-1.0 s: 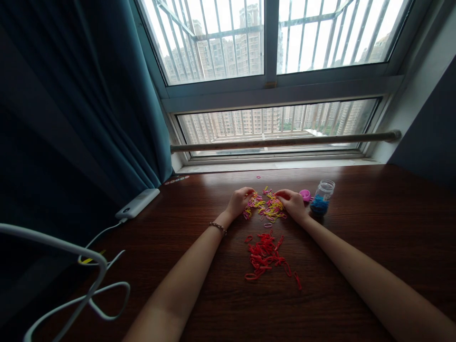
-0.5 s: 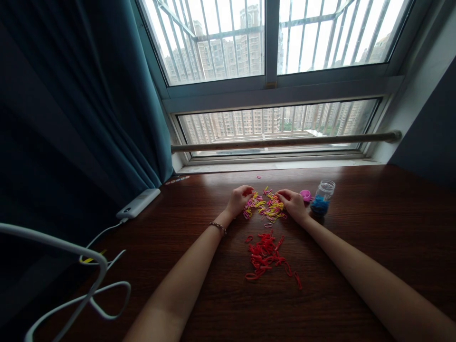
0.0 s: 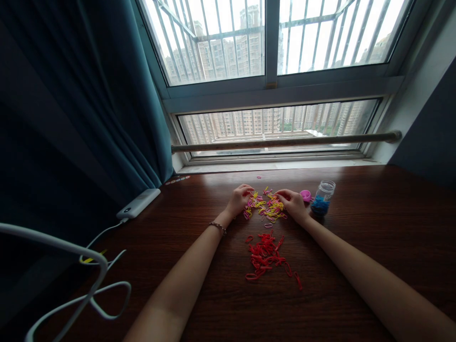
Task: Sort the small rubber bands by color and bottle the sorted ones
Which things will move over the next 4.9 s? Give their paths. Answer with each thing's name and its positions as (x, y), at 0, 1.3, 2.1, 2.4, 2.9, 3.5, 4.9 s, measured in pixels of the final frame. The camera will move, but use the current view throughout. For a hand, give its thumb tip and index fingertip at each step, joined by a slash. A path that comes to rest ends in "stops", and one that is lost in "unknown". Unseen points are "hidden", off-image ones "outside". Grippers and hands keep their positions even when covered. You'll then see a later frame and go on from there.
left hand: (251, 195)/(255, 192) (267, 216)/(269, 215) (252, 202)/(262, 200) (252, 190)/(251, 189) (258, 207)/(259, 207) (265, 210)/(261, 213) (264, 208)/(268, 209)
right hand: (277, 196)/(275, 195) (274, 207)/(266, 205) (279, 194)/(277, 193) (269, 212)/(265, 211) (267, 204)/(265, 195) (264, 204)/(265, 194) (271, 197)/(268, 206)

